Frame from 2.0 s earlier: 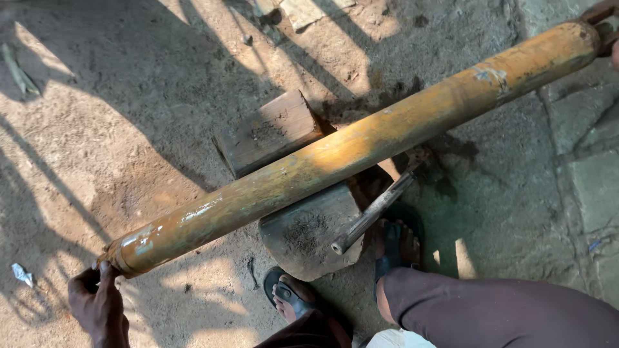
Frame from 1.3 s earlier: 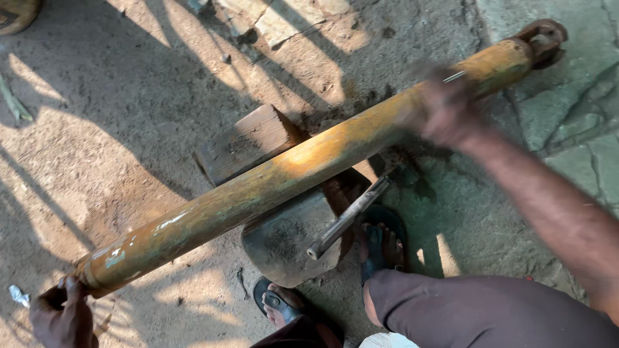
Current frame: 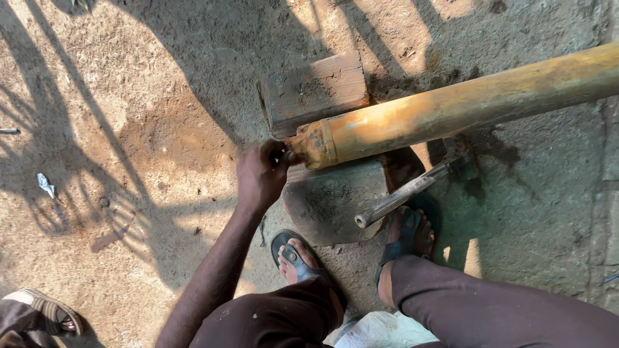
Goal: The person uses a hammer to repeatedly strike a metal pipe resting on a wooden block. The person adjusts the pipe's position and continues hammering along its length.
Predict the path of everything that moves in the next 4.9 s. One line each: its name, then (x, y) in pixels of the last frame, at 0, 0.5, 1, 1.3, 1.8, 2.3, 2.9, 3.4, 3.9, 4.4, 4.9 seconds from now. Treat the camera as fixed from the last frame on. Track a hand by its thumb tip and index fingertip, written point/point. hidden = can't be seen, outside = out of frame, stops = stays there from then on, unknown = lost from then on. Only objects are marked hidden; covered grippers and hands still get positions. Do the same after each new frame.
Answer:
long yellow metal pipe: (513, 94) (528, 86) (533, 83) (523, 83) (554, 72) (546, 75) (533, 81) (525, 78) (549, 66) stops
metal-handled hammer: (416, 187) (416, 187) (424, 202) (444, 208) (531, 213) (425, 193) (379, 202) (381, 192) (393, 157) (392, 174) (384, 210)
small gray metal piece: hidden hidden hidden hidden hidden hidden hidden hidden hidden outside (266, 100)
left hand: (291, 156)/(286, 156) (300, 149)/(288, 141) (305, 155)/(293, 130) (311, 159)/(294, 129) (309, 153)/(297, 125) (305, 164)/(300, 130) (306, 167)/(301, 129) (305, 165)/(302, 125) (228, 113)/(234, 69) outside (301, 177)/(271, 173)
right hand: (559, 97)/(567, 70) (554, 106)/(584, 89) (448, 173)/(482, 163) (466, 167)/(462, 169) (549, 152)/(543, 148) (473, 152)/(481, 156) (404, 186)/(421, 184) (410, 174)/(426, 168) (418, 137)/(433, 120) (396, 149)/(412, 134) (379, 160)/(399, 157)

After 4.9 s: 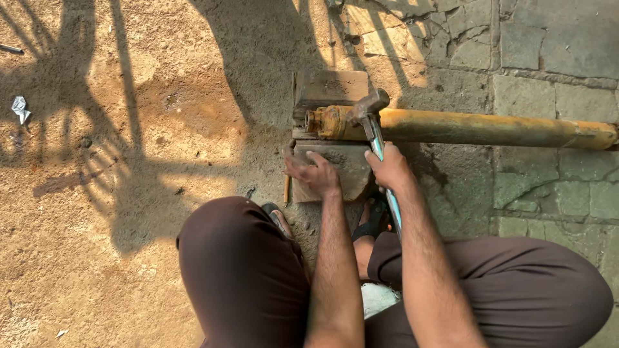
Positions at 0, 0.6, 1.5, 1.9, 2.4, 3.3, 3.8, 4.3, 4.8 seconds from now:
metal-handled hammer: (382, 159) (374, 170) (375, 167) (385, 156) (375, 161) (378, 153) (375, 150) (371, 147) (378, 143)
small gray metal piece: (316, 77) (302, 135) stops
left hand: (311, 150)/(289, 142) (317, 145)/(298, 134) (323, 154)/(308, 130) stops
right hand: (367, 153)/(379, 156) (359, 165)/(367, 169) (363, 161)/(366, 160) (369, 152)/(373, 152) (364, 154)/(363, 140) (376, 139)/(368, 130) (374, 136)/(365, 128) (370, 133)/(362, 127) (376, 132)/(367, 120)

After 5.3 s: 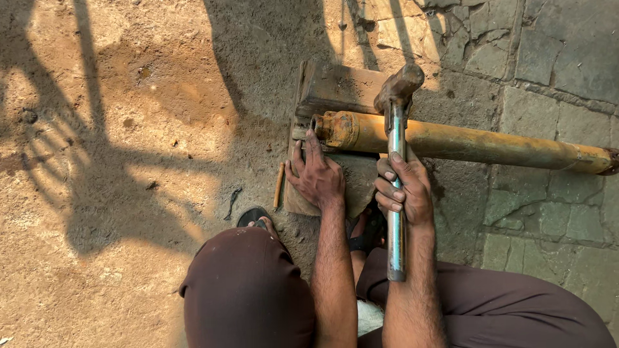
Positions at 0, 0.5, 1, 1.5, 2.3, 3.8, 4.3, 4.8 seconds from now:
metal-handled hammer: (397, 166) (395, 172) (393, 178) (391, 177) (404, 167) (384, 168) (388, 165) (385, 169)

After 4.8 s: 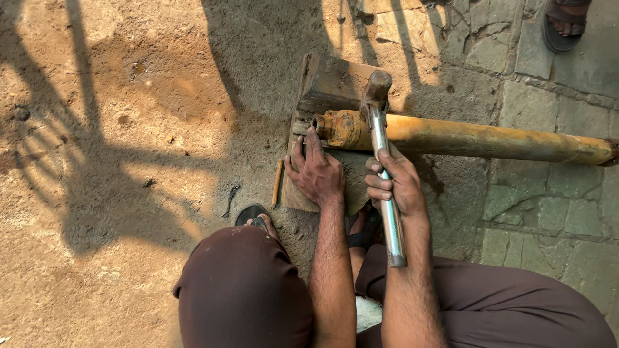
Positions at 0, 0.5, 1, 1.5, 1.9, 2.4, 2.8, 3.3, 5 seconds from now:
metal-handled hammer: (384, 164) (388, 155) (396, 158) (401, 163) (398, 169) (388, 166) (380, 157) (395, 157) (366, 202)
right hand: (389, 149)/(377, 133) (389, 147)/(379, 128) (395, 152)/(385, 129) (401, 151)/(390, 129) (400, 151)/(386, 136) (390, 152)/(378, 138) (385, 146)/(375, 129) (395, 154)/(385, 130) (353, 183)/(360, 189)

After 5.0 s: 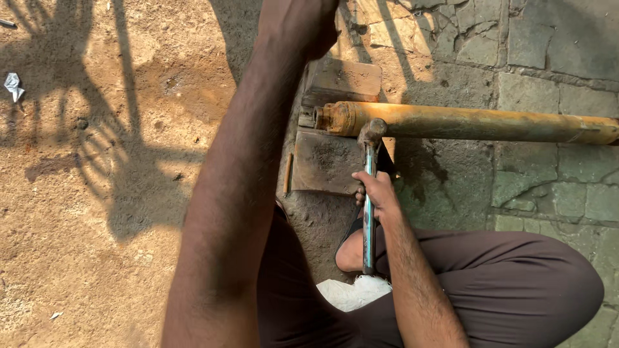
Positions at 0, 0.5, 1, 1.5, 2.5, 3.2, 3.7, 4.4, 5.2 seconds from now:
metal-handled hammer: (369, 189) (380, 185) (377, 171) (381, 169) (381, 162) (386, 153) (382, 160) (379, 163) (384, 155)
right hand: (356, 173)/(363, 178) (365, 169)/(371, 180) (366, 159)/(371, 168) (368, 158)/(374, 168) (368, 153)/(373, 161) (372, 145)/(378, 156) (367, 148)/(376, 154) (365, 147)/(373, 151) (369, 139)/(378, 147)

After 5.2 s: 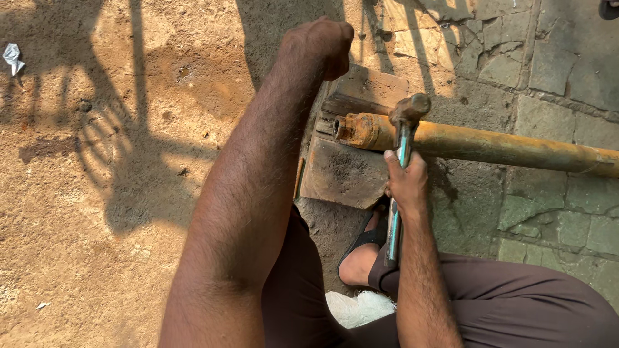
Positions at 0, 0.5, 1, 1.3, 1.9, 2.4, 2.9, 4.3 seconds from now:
metal-handled hammer: (400, 172) (394, 175) (393, 174) (400, 182) (395, 196) (395, 197) (395, 194) (409, 173)
right hand: (387, 153)/(395, 163) (381, 154)/(389, 164) (380, 159)/(388, 166) (391, 174)/(395, 175) (387, 181)/(390, 184) (388, 183)/(393, 185) (387, 183)/(391, 184) (397, 166)/(402, 165)

